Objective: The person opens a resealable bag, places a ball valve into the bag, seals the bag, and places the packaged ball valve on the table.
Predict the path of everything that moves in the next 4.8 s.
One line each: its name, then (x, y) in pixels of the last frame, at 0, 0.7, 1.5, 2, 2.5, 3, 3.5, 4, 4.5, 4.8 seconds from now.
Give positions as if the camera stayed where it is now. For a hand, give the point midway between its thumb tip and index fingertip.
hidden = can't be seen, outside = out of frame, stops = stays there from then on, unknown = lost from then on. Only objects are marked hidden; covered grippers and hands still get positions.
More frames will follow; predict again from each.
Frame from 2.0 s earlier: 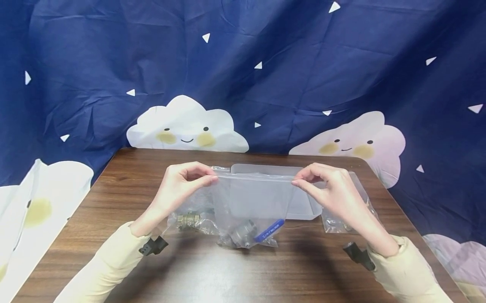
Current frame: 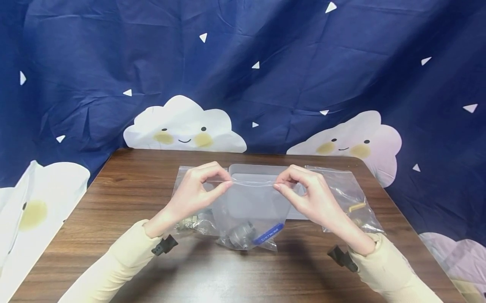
left hand: (238, 183) (243, 187) (254, 192) (252, 191) (232, 185) (230, 182) (229, 179) (232, 180) (235, 184) (231, 179)
right hand: (281, 187) (273, 191) (263, 193) (266, 192) (287, 190) (299, 191) (306, 189) (307, 192) (282, 225) (276, 228)

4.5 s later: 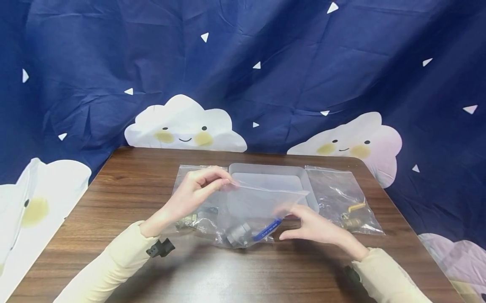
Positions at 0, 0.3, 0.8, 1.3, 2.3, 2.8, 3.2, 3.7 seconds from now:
clear resealable bag with blue-handled ball valve: (256, 214) (254, 212) (254, 214) (251, 216) (211, 224) (181, 217) (159, 211) (145, 196)
left hand: (236, 183) (232, 179) (230, 181) (234, 188) (192, 174) (159, 168) (141, 163) (132, 151)
right hand: (282, 225) (276, 228) (276, 228) (274, 223) (238, 236) (207, 228) (188, 220) (174, 208)

